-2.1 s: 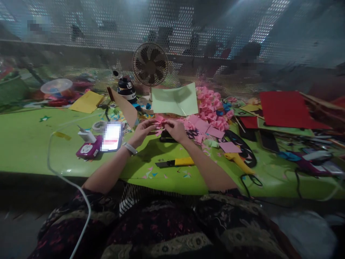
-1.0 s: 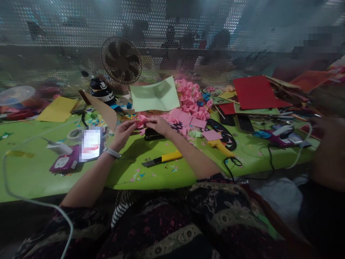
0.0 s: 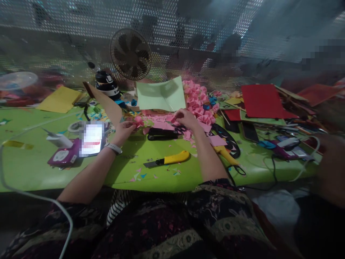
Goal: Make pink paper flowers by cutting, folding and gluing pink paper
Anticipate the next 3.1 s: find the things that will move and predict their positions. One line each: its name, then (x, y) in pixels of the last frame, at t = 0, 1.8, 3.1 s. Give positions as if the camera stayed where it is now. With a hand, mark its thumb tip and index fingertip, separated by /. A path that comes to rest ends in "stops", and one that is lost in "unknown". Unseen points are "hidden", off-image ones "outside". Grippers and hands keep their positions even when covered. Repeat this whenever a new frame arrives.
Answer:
black stapler: (162, 134) (178, 132) (161, 126)
right hand: (177, 121)/(175, 118) (184, 133)/(182, 131) (208, 115)/(206, 118)

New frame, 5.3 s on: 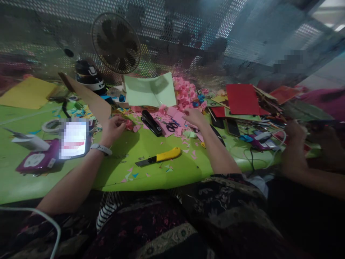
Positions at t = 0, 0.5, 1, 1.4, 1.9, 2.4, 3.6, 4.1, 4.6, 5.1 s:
small black-handled scissors: (171, 125) (171, 125) (171, 125) (171, 125) (171, 125) hidden (169, 124) (169, 124) (172, 117) (150, 133)
small folded pink paper piece: hidden hidden hidden hidden hidden hidden (135, 125) (134, 123) (132, 120) (130, 117)
right hand: (183, 117)/(182, 114) (181, 111)/(185, 113) (177, 118)/(179, 115) (167, 146)/(168, 144) (172, 116)/(172, 115) (130, 111)/(129, 111) (168, 127)/(171, 126) (171, 131)/(175, 134) (169, 122)/(172, 121) (148, 141)/(153, 138)

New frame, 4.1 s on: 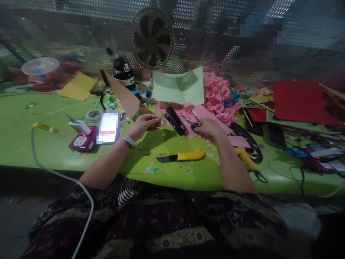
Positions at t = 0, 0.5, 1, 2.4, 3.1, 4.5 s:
small black-handled scissors: (193, 124) (198, 117) (174, 131) stops
small folded pink paper piece: (159, 119) (157, 116) (157, 112) (157, 113) (157, 114) (154, 112)
left hand: (161, 119)/(159, 120) (157, 114)/(157, 116) (155, 110)/(154, 112) (156, 111)/(155, 113) (156, 111)/(156, 114) (153, 108)/(153, 114)
right hand: (195, 131)/(199, 135) (195, 121)/(199, 121) (172, 139)/(177, 136) (171, 135)/(176, 134) stops

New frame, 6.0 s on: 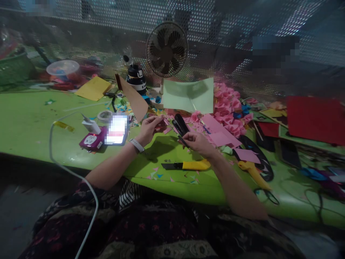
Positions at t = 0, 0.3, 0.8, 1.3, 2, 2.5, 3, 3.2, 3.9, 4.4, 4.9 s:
left hand: (163, 116)/(163, 120) (162, 116)/(161, 119) (162, 115)/(161, 119) (163, 116)/(161, 120) (164, 116)/(162, 121) (163, 115)/(162, 120) (164, 116)/(163, 122) (165, 117)/(164, 122) (166, 116)/(166, 121) (167, 119)/(168, 122) (169, 120)/(167, 124)

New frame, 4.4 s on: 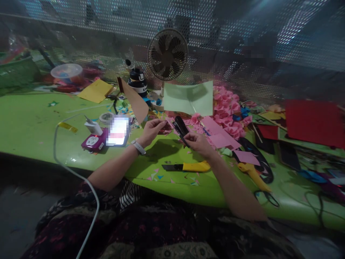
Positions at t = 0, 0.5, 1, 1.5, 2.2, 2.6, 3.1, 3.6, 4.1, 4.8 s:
small black-handled scissors: (181, 136) (181, 137) (181, 137) (181, 137) (201, 132) (200, 133) stops
small folded pink paper piece: (169, 122) (168, 125) (168, 127) (169, 127) (171, 137) (173, 139) (176, 137) (176, 135) (176, 133) (176, 140)
left hand: (168, 121)/(168, 124) (170, 122)/(167, 126) (171, 123)/(168, 128) (171, 124)/(169, 128) (172, 136)/(171, 138) (175, 138)/(173, 140) (176, 138)/(175, 140) (176, 138)/(175, 141) (174, 129)/(175, 132) (175, 140)/(175, 142)
right hand: (179, 141)/(183, 142) (178, 143)/(182, 143) (178, 144)/(182, 143) (178, 143)/(183, 143) (199, 135)/(202, 140) (190, 136)/(187, 135) (178, 138)/(180, 141) (178, 137)/(178, 139) (181, 138)/(181, 141) (178, 144)/(179, 146)

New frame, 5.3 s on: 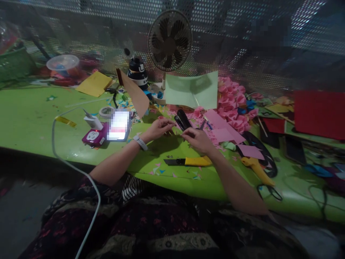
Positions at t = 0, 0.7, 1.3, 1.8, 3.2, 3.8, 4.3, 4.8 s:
small folded pink paper piece: (178, 130) (176, 127) (180, 128) (179, 131) (178, 130) (179, 131) (180, 131) (170, 116)
left hand: (175, 126)/(176, 127) (171, 123)/(172, 123) (180, 127)/(178, 130) (180, 133)/(177, 134) (179, 138)/(177, 139) (178, 135)/(176, 136) (177, 132)/(174, 133) (167, 115)/(167, 116)
right hand: (182, 136)/(182, 138) (184, 135)/(180, 133) (186, 129)/(184, 130) (183, 135)/(180, 124) (181, 134)/(178, 127) (183, 132)/(185, 133) (186, 129)/(188, 131) (212, 118)/(213, 121)

